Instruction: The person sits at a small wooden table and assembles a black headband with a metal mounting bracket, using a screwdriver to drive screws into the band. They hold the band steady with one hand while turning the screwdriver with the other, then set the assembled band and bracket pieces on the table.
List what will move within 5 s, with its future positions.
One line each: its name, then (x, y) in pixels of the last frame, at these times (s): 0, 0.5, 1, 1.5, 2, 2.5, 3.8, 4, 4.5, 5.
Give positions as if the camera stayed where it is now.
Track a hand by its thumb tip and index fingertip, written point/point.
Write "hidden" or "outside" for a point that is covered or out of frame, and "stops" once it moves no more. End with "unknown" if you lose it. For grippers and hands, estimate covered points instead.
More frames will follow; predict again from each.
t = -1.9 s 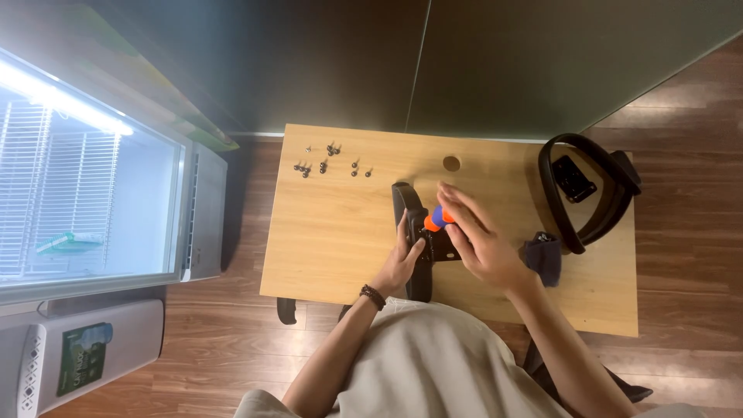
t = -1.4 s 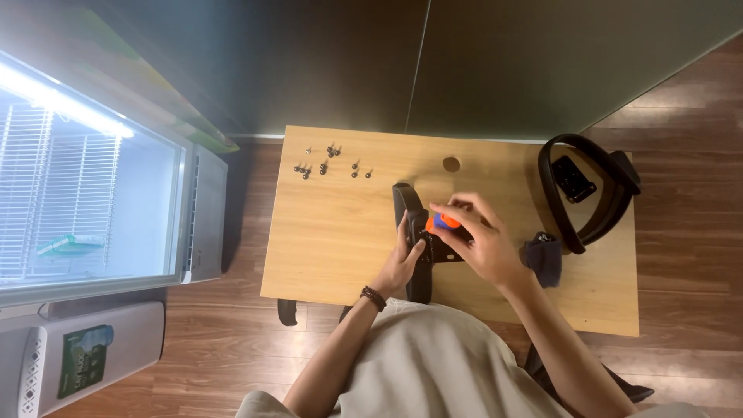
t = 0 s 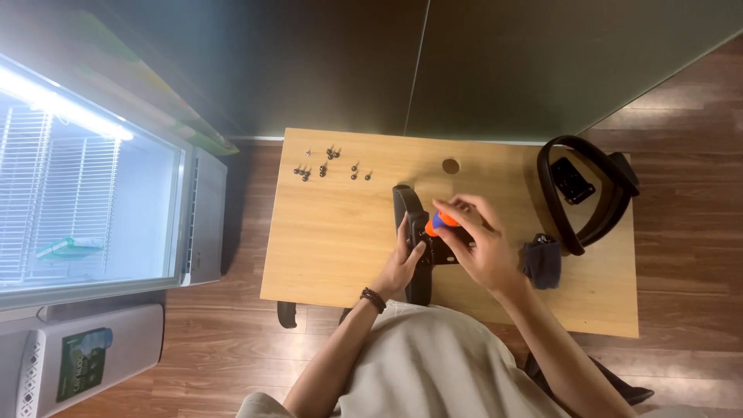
right hand: (438, 230)/(438, 203) (439, 230)/(437, 208) (436, 232)/(433, 205) (435, 232)/(433, 214) (424, 241)/(422, 216) (444, 232)/(440, 201) (441, 239)/(437, 208) (441, 240)/(430, 224) (441, 239)/(434, 214) (434, 240)/(435, 215)

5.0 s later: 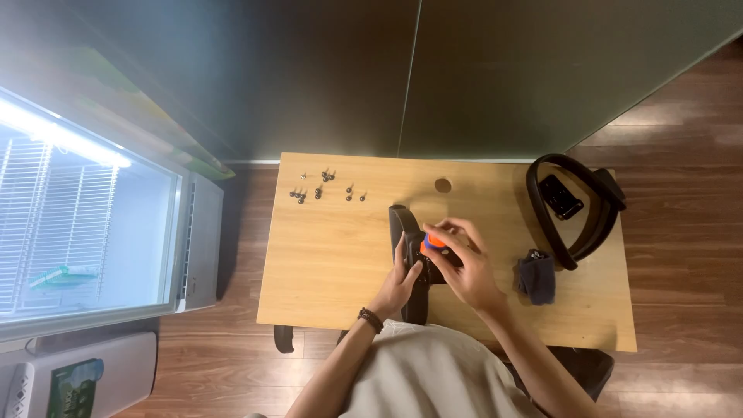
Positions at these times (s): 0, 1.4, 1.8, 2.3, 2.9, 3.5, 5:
right hand: (427, 250)/(427, 226) (439, 251)/(431, 222) (438, 247)/(435, 225) (440, 248)/(433, 220) stops

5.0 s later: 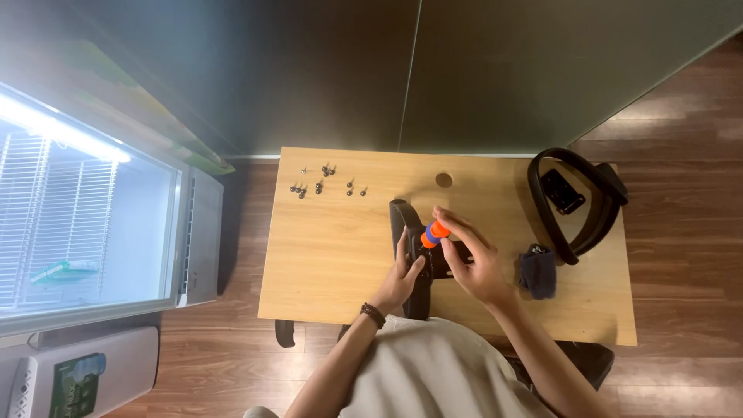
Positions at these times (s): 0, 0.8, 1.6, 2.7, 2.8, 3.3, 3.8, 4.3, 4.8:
right hand: (443, 240)/(439, 215) (441, 241)/(437, 219) (437, 242)/(436, 216) (448, 241)/(449, 215) (449, 242)/(447, 220) (446, 244)/(440, 228) (437, 248)/(439, 231) (438, 251)/(435, 227) (432, 249)/(443, 225)

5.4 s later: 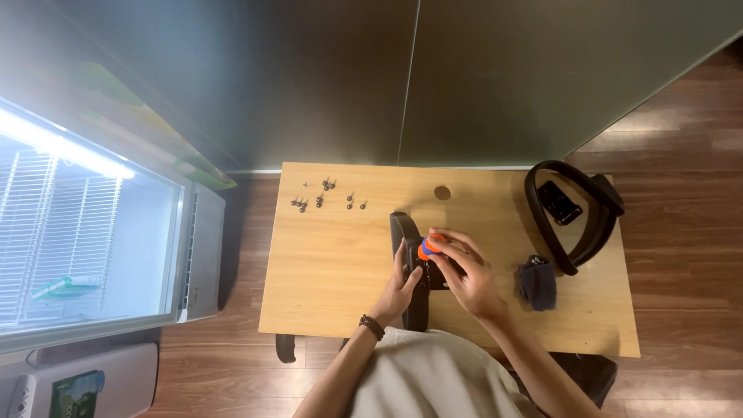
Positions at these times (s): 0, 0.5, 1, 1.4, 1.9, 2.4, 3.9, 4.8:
orange and blue screwdriver: (428, 247) (428, 248) (428, 246) (444, 235) (438, 235) (432, 235) (427, 255) (430, 259)
black band with metal bracket: (414, 267) (413, 267) (413, 265) (407, 254) stops
left hand: (419, 269)/(403, 238) (419, 269)/(403, 238) (419, 267)/(402, 237) (410, 248)/(392, 220) (410, 241)/(391, 212) (412, 243)/(392, 212) (399, 246)/(391, 224) (405, 241)/(393, 219)
right hand: (433, 256)/(431, 239) (434, 259)/(433, 241) (433, 255)/(434, 238) (451, 241)/(455, 219) (446, 239)/(449, 220) (434, 242)/(441, 221) (435, 262)/(431, 240) (436, 265)/(426, 247)

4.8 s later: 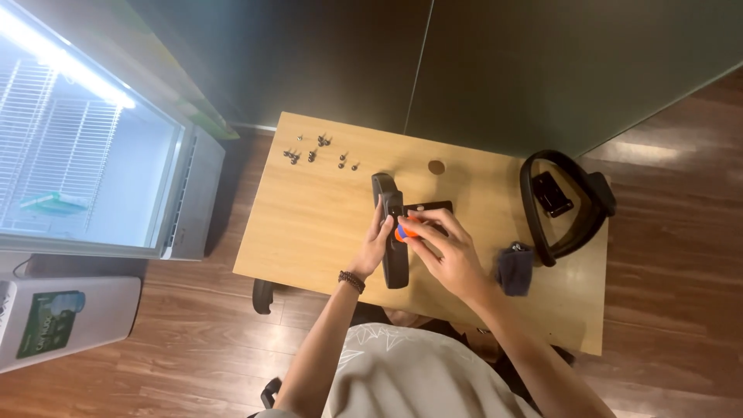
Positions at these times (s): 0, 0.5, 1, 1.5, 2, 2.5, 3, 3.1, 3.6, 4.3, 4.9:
right hand: (409, 239)/(400, 219) (414, 242)/(410, 219) (413, 236)/(408, 210) (409, 229)/(415, 205) (408, 231)/(406, 209) (407, 237)/(402, 217) (414, 236)/(408, 213) (411, 235)/(407, 214) (406, 233)/(404, 216) (407, 231)/(411, 210) (408, 230)/(404, 211)

